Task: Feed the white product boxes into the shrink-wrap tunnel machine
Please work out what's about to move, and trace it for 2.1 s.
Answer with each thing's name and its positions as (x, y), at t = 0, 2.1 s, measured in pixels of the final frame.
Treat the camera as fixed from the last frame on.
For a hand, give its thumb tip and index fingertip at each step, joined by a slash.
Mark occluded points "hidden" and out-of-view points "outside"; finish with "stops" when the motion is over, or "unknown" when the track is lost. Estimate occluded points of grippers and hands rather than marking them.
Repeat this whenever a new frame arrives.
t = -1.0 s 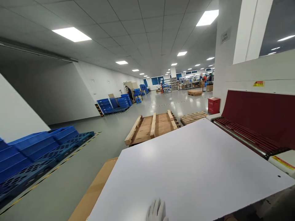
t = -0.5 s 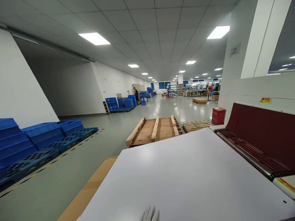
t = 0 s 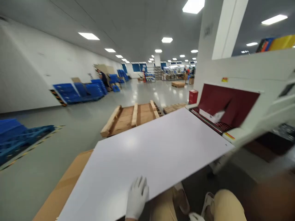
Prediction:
white shrink-wrapped product box: (211, 115) (181, 136)
left hand: (144, 186)/(145, 178) (160, 133)/(162, 137)
right hand: (184, 206)/(185, 209) (194, 129)/(197, 133)

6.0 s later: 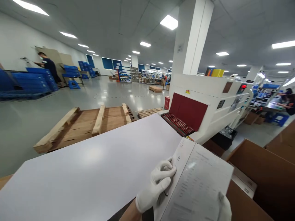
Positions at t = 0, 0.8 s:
white shrink-wrapped product box: (196, 184) (284, 171)
left hand: (170, 176)/(177, 171) (226, 176)/(229, 166)

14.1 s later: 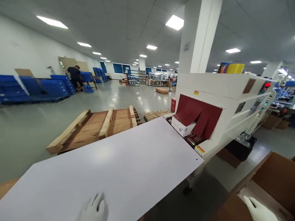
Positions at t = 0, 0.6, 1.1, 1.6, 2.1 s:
white shrink-wrapped product box: (183, 126) (183, 126) (168, 135) (148, 155) (151, 152)
left hand: (99, 200)/(100, 194) (130, 177)/(126, 170) (154, 151)/(152, 147) (122, 148)/(124, 150) (132, 137)/(128, 137)

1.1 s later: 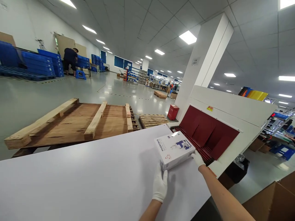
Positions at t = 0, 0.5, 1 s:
white shrink-wrapped product box: (174, 149) (157, 175) (158, 170)
left hand: (164, 170)/(159, 163) (132, 166)/(131, 168) (144, 150)/(136, 149)
right hand: (193, 154)/(190, 148) (180, 182)/(179, 183) (178, 164)/(178, 154)

